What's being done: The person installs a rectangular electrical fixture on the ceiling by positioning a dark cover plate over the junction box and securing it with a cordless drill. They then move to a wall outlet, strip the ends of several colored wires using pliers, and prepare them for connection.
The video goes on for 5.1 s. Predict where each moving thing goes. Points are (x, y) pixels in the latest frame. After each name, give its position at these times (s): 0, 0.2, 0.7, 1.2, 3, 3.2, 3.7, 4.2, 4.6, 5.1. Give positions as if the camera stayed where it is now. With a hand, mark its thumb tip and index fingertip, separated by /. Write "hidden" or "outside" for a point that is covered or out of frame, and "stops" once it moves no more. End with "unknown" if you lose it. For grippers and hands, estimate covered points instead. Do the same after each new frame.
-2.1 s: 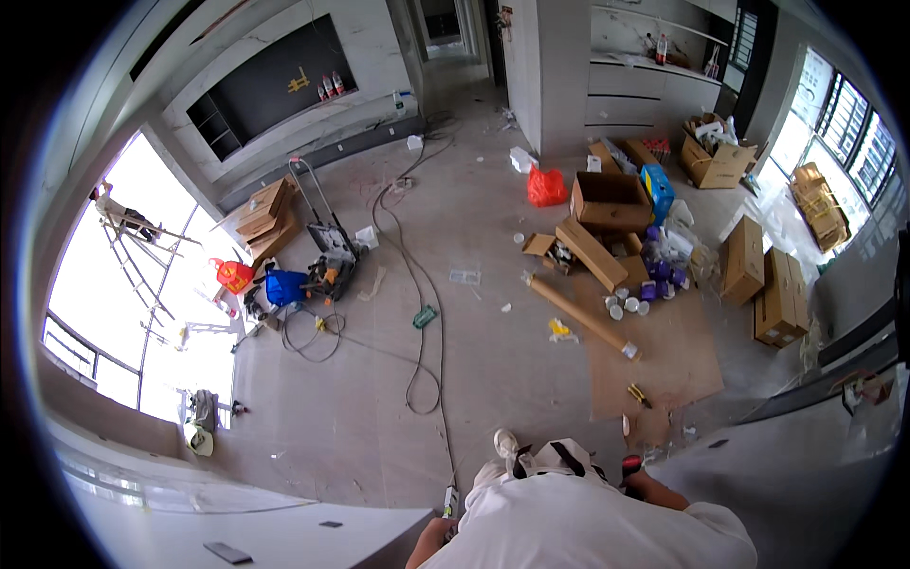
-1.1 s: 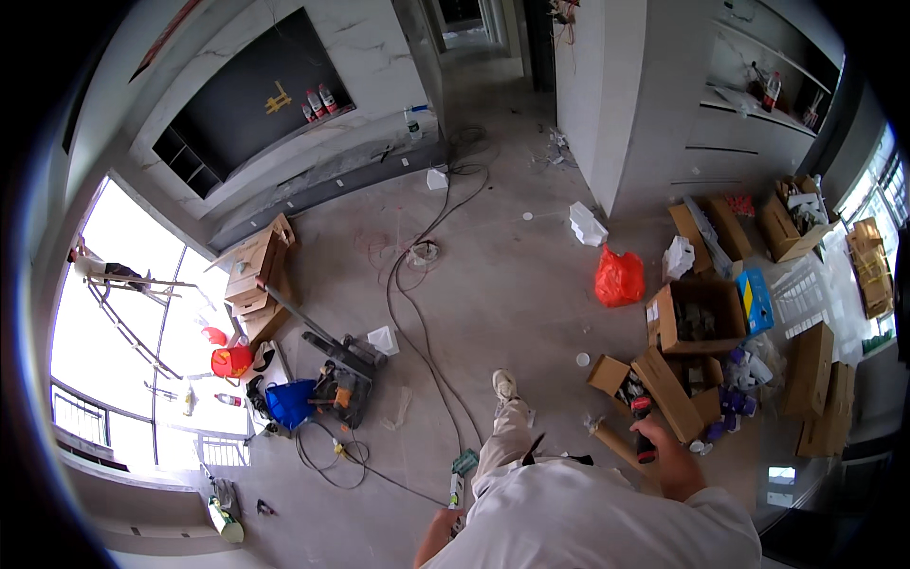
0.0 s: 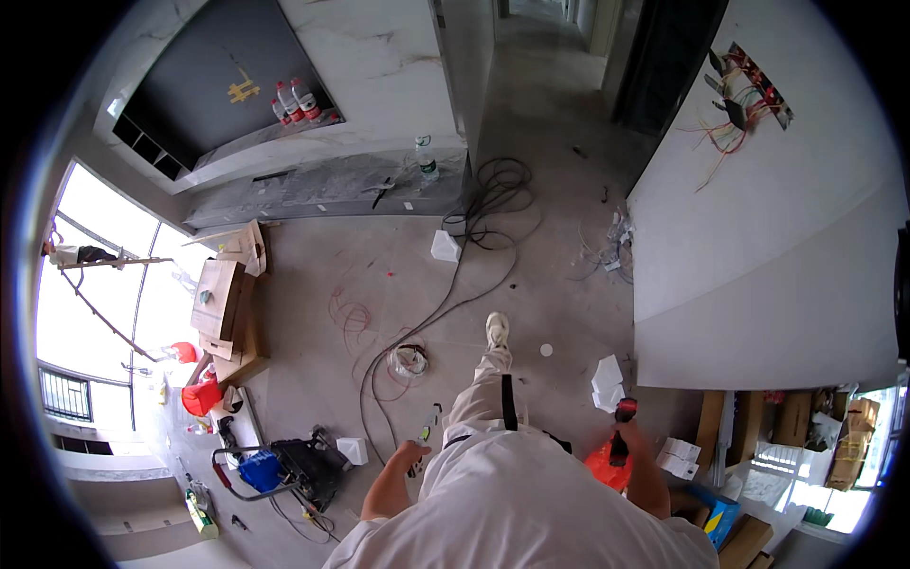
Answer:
white spirit level: (424, 437) (436, 391) (462, 205) (504, 157) hidden outside outside outside outside outside
red and black cordless drill: (621, 430) (636, 381) (646, 260) (642, 173) (589, 27) (585, 23) (582, 9) outside outside outside
left hand: (430, 451)/(419, 454) (444, 397)/(435, 404) (470, 218)/(459, 224) (512, 162)/(500, 170) outside/(539, 1) outside/(535, 1) outside/(524, 1) outside outside outside
right hand: (609, 429)/(614, 427) (619, 382)/(623, 381) (614, 287)/(617, 288) (632, 171)/(635, 174) (585, 26)/(587, 30) (581, 21)/(583, 25) (578, 8)/(581, 11) outside outside outside

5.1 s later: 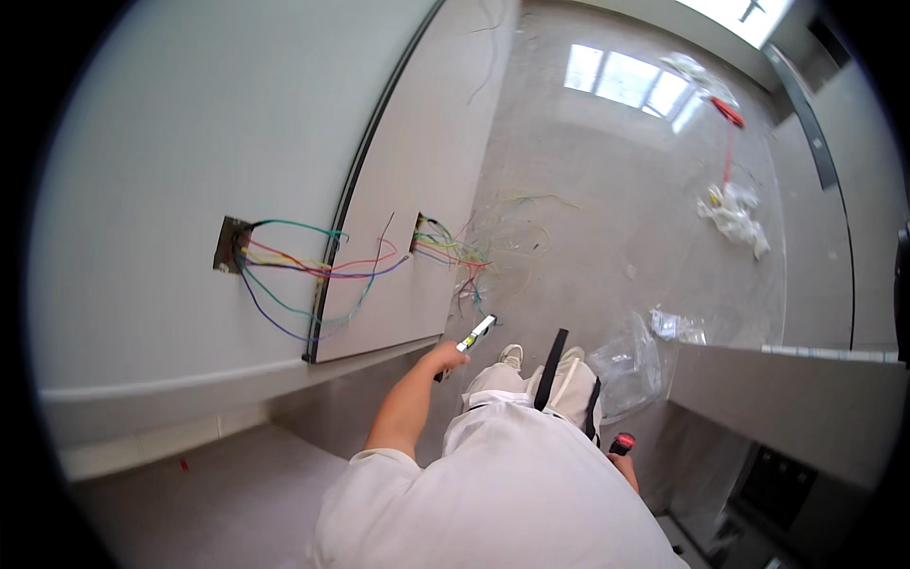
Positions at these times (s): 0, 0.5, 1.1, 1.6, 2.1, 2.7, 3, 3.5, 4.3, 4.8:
white spirit level: (468, 343) (475, 434) (521, 450) (503, 435) (526, 429) (538, 423) (550, 429) (554, 457) (520, 471) (505, 421)
red and black cordless drill: (621, 448) (666, 349) (648, 317) (671, 331) (664, 317) (657, 304) (653, 302) (651, 309) (658, 333) (653, 306)
left hand: (467, 362)/(456, 362) (481, 440)/(475, 446) (536, 455)/(537, 462) (517, 437)/(512, 445) (534, 435)/(529, 442) (548, 414)/(540, 422) (556, 419)/(547, 427) (561, 457)/(559, 465) (533, 469)/(534, 473) (521, 444)/(513, 444)
right hand: (606, 456)/(609, 457) (653, 352)/(656, 349) (646, 333)/(650, 327) (666, 342)/(670, 337) (652, 328)/(657, 323) (647, 316)/(648, 310) (643, 313)/(644, 307) (640, 319)/(639, 309) (648, 343)/(651, 333) (644, 313)/(646, 307)

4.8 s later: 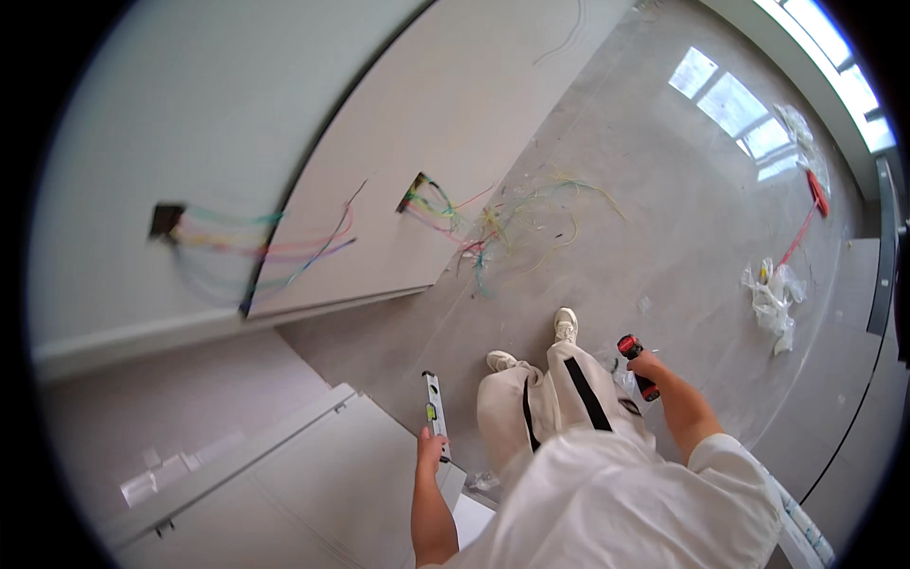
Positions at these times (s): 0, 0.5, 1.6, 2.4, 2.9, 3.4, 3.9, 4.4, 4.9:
white spirit level: (435, 414) (495, 294) (510, 285) stops
red and black cordless drill: (638, 366) (563, 280) (534, 281) stops
red and blue wire pair: (256, 255) (256, 255) (256, 255) (256, 255) (256, 255) (256, 255) (256, 255) (236, 252) (230, 264)
left hand: (446, 438)/(440, 434) (499, 319)/(491, 312) (487, 413)/(482, 413) (451, 443)/(448, 442) (449, 467)/(443, 462) (401, 403)/(403, 401) (254, 277)/(231, 269) (246, 233)/(245, 225) (235, 228)/(231, 235)
right hand: (628, 367)/(634, 361) (569, 294)/(573, 279) (628, 370)/(633, 361) (583, 355)/(586, 343) (586, 373)/(589, 374) (569, 329)/(570, 322) (603, 325)/(603, 324) (610, 338)/(610, 336) (666, 328)/(665, 325)

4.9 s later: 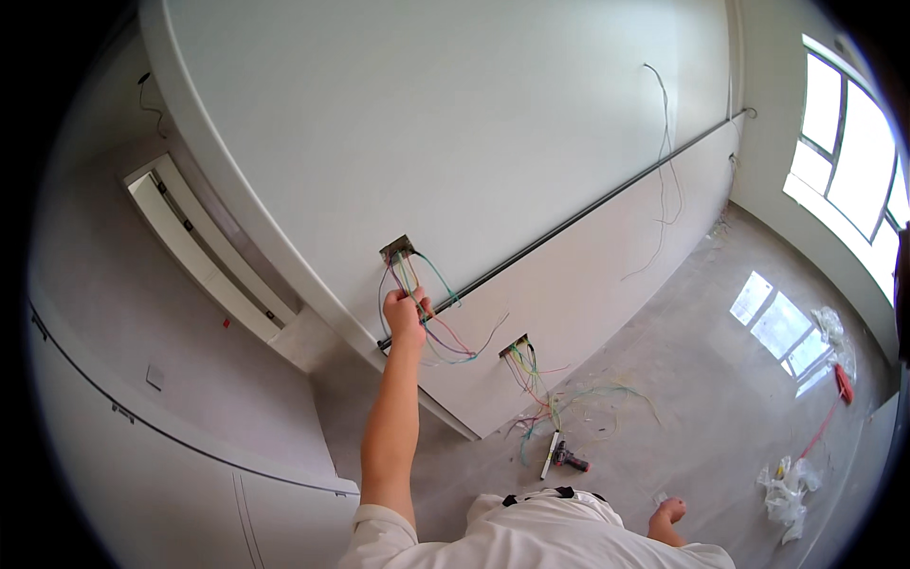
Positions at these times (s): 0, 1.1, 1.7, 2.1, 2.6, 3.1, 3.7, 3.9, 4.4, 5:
red and blue wire pair: (415, 303) (380, 280) (386, 318) (383, 330) (377, 341) (388, 333) (392, 295) (397, 265) (393, 262) (388, 265)
left hand: (421, 287)/(414, 290) (375, 288)/(372, 282) (387, 333)/(386, 333) (393, 342)/(388, 339) (376, 349)/(382, 354) (388, 340)/(394, 339) (391, 293)/(384, 275) (398, 289)/(388, 263) (389, 282)/(384, 255) (387, 269)/(382, 256)
right hand: (676, 501)/(675, 499) (625, 505)/(625, 508) (627, 507)/(627, 510) (627, 511)/(626, 513) (623, 505)/(622, 507) (626, 500)/(626, 501) (624, 506)/(623, 507) stops

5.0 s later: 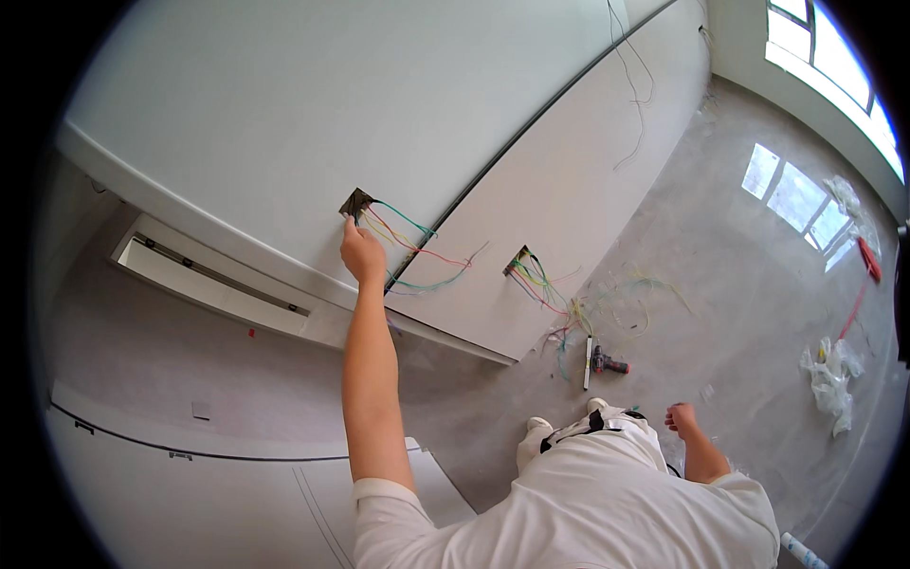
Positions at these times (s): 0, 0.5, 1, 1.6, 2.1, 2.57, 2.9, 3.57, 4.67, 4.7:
red and blue wire pair: (355, 223) (362, 235) (385, 278) stops
left hand: (356, 227)/(349, 217) (368, 231)/(353, 232) (443, 379)/(418, 373) (525, 490)/(524, 489) (520, 477)/(519, 477) (522, 474)/(522, 477) (516, 481)/(514, 482) (521, 479)/(518, 478) stops
right hand: (668, 409)/(668, 409) (670, 416)/(669, 417) (667, 413)/(667, 413) (650, 384)/(650, 385) (650, 393)/(650, 394) (657, 396)/(657, 398) (649, 388)/(649, 390) (649, 393)/(649, 394) stops

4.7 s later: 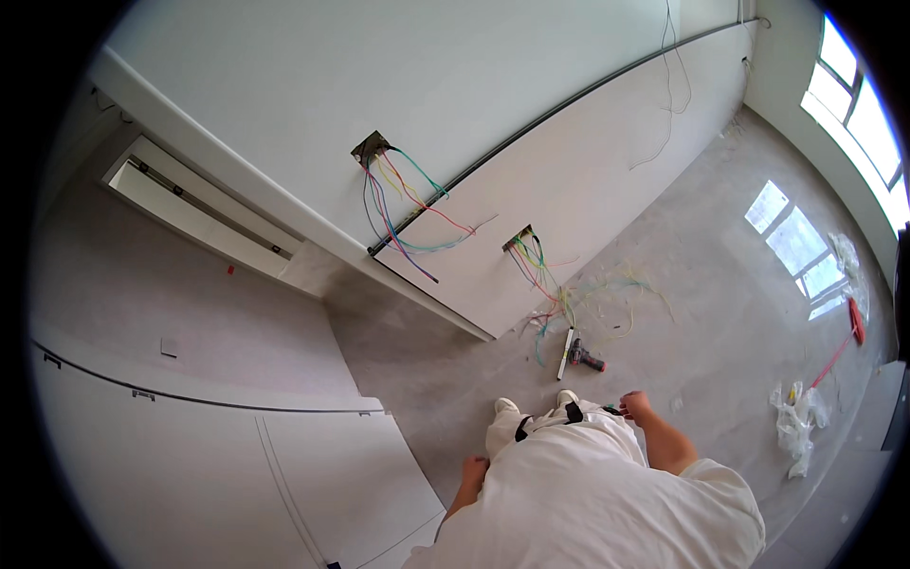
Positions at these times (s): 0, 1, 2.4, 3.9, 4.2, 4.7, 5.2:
red and blue wire pair: (388, 229) (388, 229) (388, 229) (388, 229) (393, 217) (362, 221) (363, 227)
left hand: (488, 460)/(489, 461) (490, 460)/(492, 460) (496, 457)/(498, 462) (401, 279)/(406, 278) (409, 230)/(413, 221) (364, 235)/(366, 235) (363, 243)/(357, 236)
right hand: (622, 398)/(621, 399) (620, 395)/(619, 395) (615, 375)/(614, 375) (594, 418)/(596, 416) (563, 421)/(571, 417) (573, 410)/(575, 413) (645, 353)/(643, 351)

